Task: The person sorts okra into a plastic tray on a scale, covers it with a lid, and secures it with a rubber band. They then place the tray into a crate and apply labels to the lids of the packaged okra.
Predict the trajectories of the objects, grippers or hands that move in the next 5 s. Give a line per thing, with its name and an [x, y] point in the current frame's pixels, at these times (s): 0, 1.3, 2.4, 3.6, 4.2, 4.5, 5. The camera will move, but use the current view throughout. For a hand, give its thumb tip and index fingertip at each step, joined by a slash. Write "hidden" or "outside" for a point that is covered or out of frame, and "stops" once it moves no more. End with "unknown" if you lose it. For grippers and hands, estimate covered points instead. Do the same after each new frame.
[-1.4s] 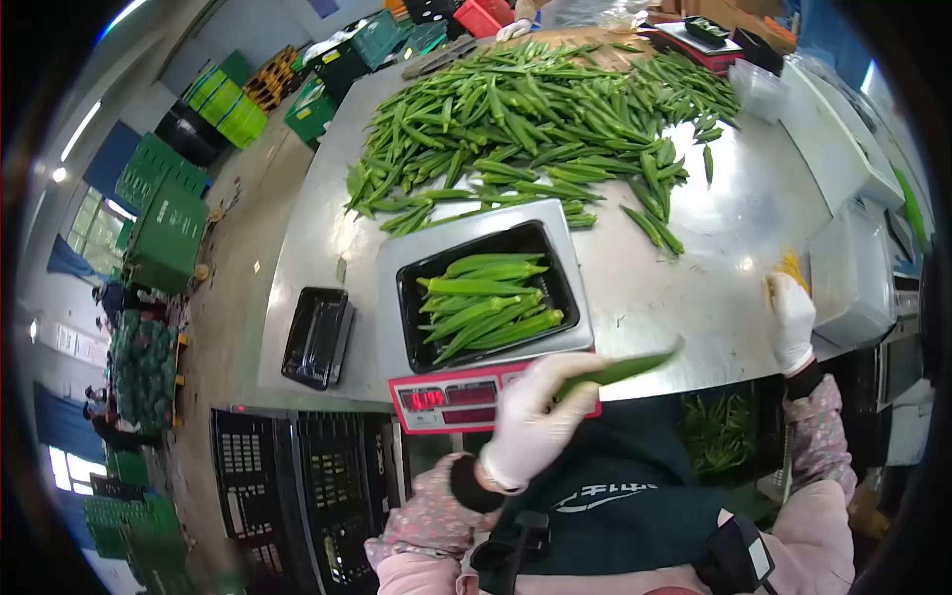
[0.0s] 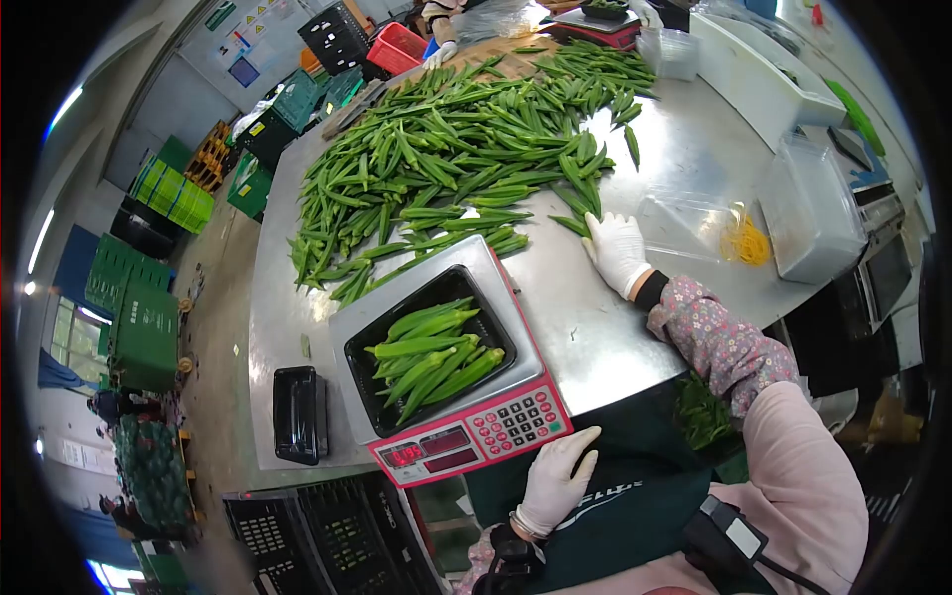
clear plastic lid: [689, 226] [689, 226] [689, 226] [670, 228] [522, 424] [295, 489] [298, 487]
green okra pod: [573, 226] [375, 276] [390, 324] [400, 321] [400, 321] [400, 321] [403, 312]
left hand: [594, 455]/[597, 430] [569, 469]/[567, 445] [568, 472]/[565, 448] [576, 473]/[573, 450] [473, 506]/[453, 511] [331, 549]/[316, 546] [321, 546]/[308, 540]
right hand: [586, 241]/[594, 224] [401, 281]/[400, 267] [411, 344]/[387, 294] [682, 273]/[678, 265] [558, 499]/[520, 502] [462, 310]/[423, 288] [451, 288]/[422, 280]

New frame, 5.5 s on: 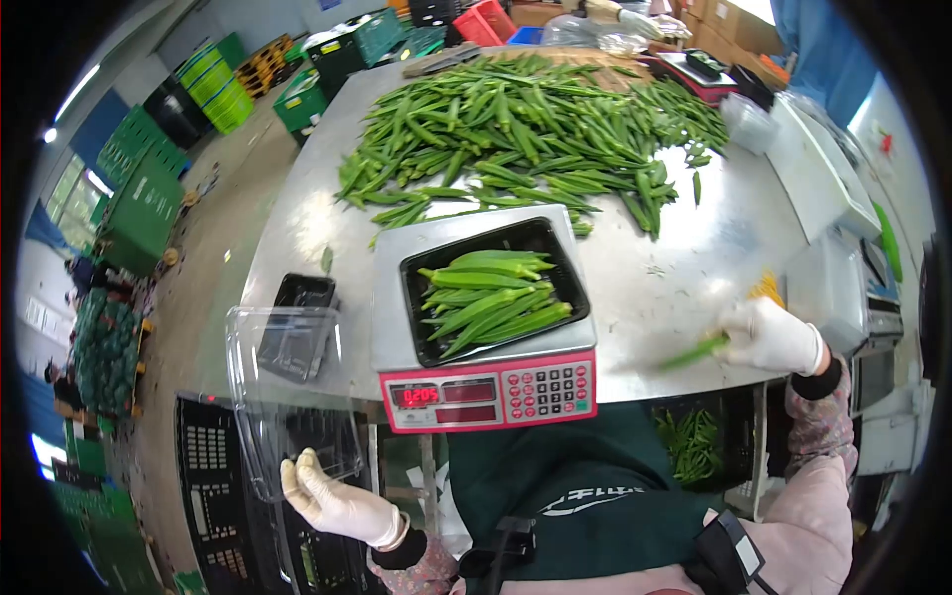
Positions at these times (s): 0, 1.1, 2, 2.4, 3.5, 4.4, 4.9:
clear plastic lid: [293, 399] [293, 389] [290, 407] [298, 394] [491, 288] [482, 295] [481, 292]
green okra pod: hidden [622, 224] [479, 335] [491, 336] hidden hidden hidden
left hand: [299, 472]/[286, 458] [290, 465]/[276, 452] [293, 482]/[279, 466] [288, 463]/[266, 437] [412, 300]/[397, 267] [423, 334]/[393, 294] [410, 329]/[392, 295]
right hand: [721, 341]/[713, 321] [618, 223]/[615, 202] [520, 328]/[519, 312] [568, 308]/[560, 280] [564, 279]/[565, 239] [552, 290]/[546, 248] [541, 281]/[544, 231]

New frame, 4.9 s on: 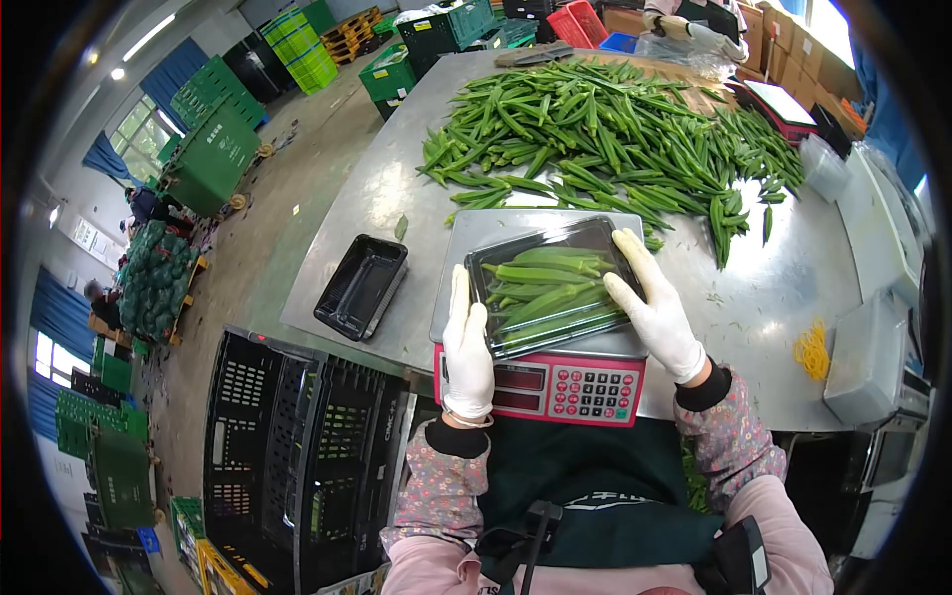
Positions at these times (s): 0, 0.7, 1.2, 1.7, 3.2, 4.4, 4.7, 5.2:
black plastic tray of okra: [552, 290] [556, 290] [556, 290] [585, 328] [616, 364] [636, 422] [664, 457] [663, 424]
clear plastic lid: [552, 284] [556, 285] [556, 285] [587, 327] [618, 362] [638, 419] [667, 456] [665, 421]
left hand: [478, 306]/[465, 272] [450, 312]/[441, 286] [487, 229]/[484, 211] [539, 315]/[545, 311] [572, 370]/[595, 352] [604, 416]/[627, 383] [651, 440]/[659, 388] [635, 412]/[647, 387]
right hand: [610, 284]/[620, 238] [641, 283]/[646, 239] [634, 382]/[614, 367] [642, 368]/[619, 335] [799, 337]/[801, 324] [694, 349]/[673, 351] [738, 313]/[702, 323] [777, 496]/[764, 463]

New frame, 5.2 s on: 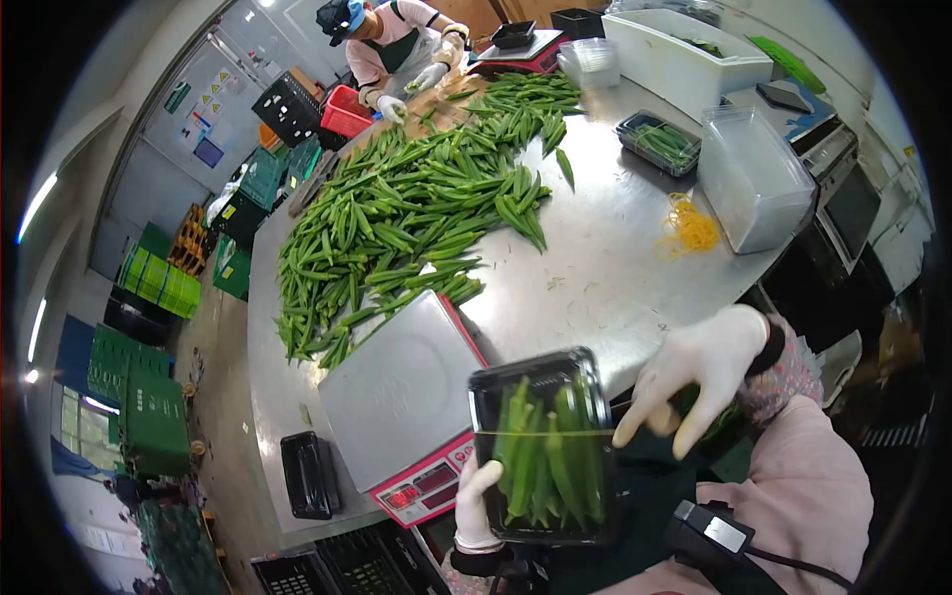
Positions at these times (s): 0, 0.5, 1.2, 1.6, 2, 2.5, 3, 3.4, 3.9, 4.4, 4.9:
black plastic tray of okra: [543, 449] [448, 460] [430, 467] [436, 464] [430, 478] [446, 455] [425, 499] outside outside outside outside
clear plastic lid: [543, 446] [448, 457] [430, 464] [436, 461] [430, 475] [447, 452] [424, 497] outside outside outside outside
yellow rubber band: [543, 433] [441, 458] [423, 463] [427, 466] [422, 476] [441, 452] [411, 503] outside hidden hidden hidden
green okra pod: hidden hidden [541, 221] [541, 221] [554, 224] [755, 328] hidden hidden hidden hidden hidden
left hand: [496, 466]/[509, 430] [399, 493]/[419, 464] [382, 500]/[398, 472] [390, 498]/[409, 471] [391, 508]/[413, 486] [403, 486]/[427, 468] [390, 539]/[385, 512] outside outside outside outside
right hand: [679, 455]/[629, 444] [549, 439]/[522, 386] [685, 359]/[713, 307] [643, 278]/[638, 259] [577, 236]/[583, 231] [757, 347]/[768, 337] [682, 164]/[679, 142] [671, 152]/[673, 142] [658, 153]/[651, 140] [621, 103]/[604, 105] [610, 92]/[600, 96]

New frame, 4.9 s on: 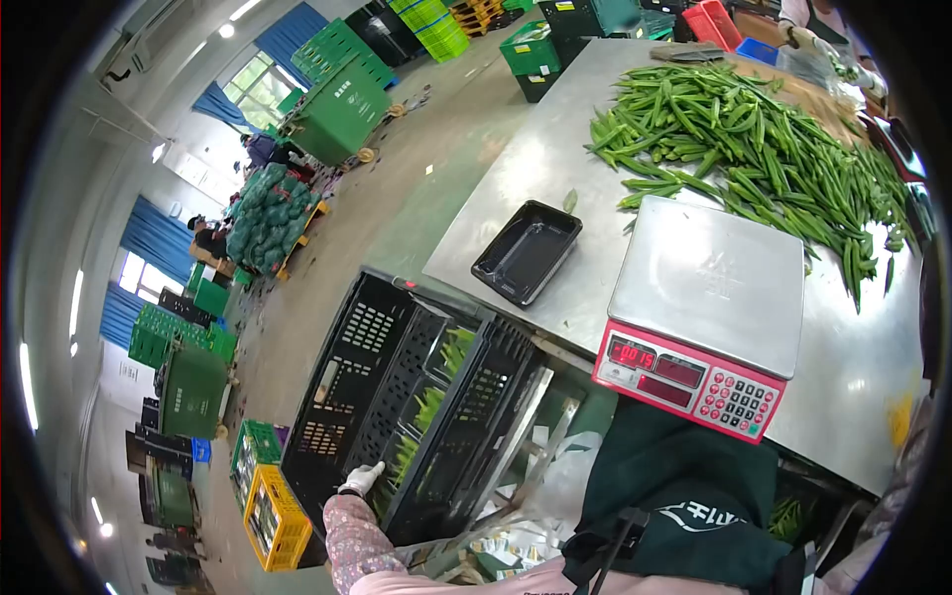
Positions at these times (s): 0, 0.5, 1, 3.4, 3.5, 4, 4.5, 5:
lidded black tray of okra: hidden [841, 224] [634, 340] [416, 344] [416, 344] [416, 344] hidden hidden
black plastic tray: [527, 253] [527, 253] [527, 253] [527, 253] [527, 253] [528, 249] [530, 249] [596, 195]
bunch of okra pods: hidden hidden hidden hidden hidden hidden [804, 233] [783, 223]
left hand: [384, 462]/[372, 467] [370, 388]/[370, 373] [550, 358]/[578, 345] [376, 358]/[375, 351] [365, 310]/[361, 302] [559, 263]/[548, 262] [542, 257]/[537, 253] [596, 223]/[594, 213]

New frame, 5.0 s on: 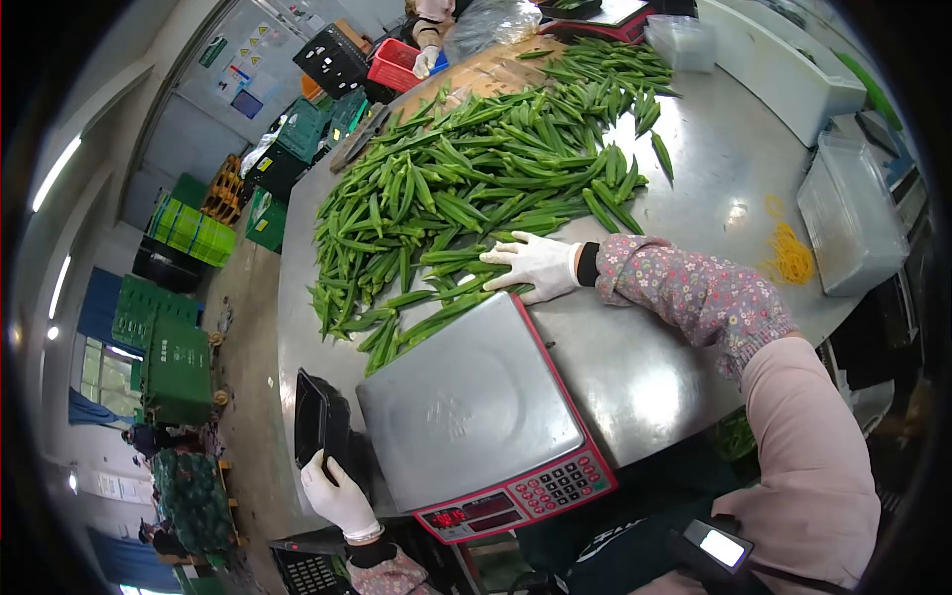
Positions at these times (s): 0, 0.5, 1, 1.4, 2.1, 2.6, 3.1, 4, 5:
black plastic tray: [321, 424] [454, 418] [467, 416] stops
bunch of okra pods: [498, 262] [585, 295] [614, 307] stops
green okra pod: hidden [530, 251] [518, 247] [702, 367] hidden hidden hidden hidden hidden
bunch of okra pods: hidden [614, 198] [614, 198] [614, 198] [599, 191] [666, 249] [682, 243] [631, 246] [466, 430]
left hand: [328, 461]/[321, 456] [473, 477]/[470, 463] [466, 496]/[449, 479] [439, 508]/[431, 491] [437, 513]/[430, 494] [451, 513]/[449, 492] [447, 531]/[438, 511] [439, 531]/[433, 516] [412, 498]/[384, 466]
right hand: [522, 300]/[489, 286] [617, 331]/[596, 303] [531, 248]/[526, 236] [718, 373]/[710, 356] [555, 185]/[571, 154] [663, 253]/[650, 236] [713, 168]/[713, 176] [624, 250]/[633, 236] [578, 283]/[576, 263]

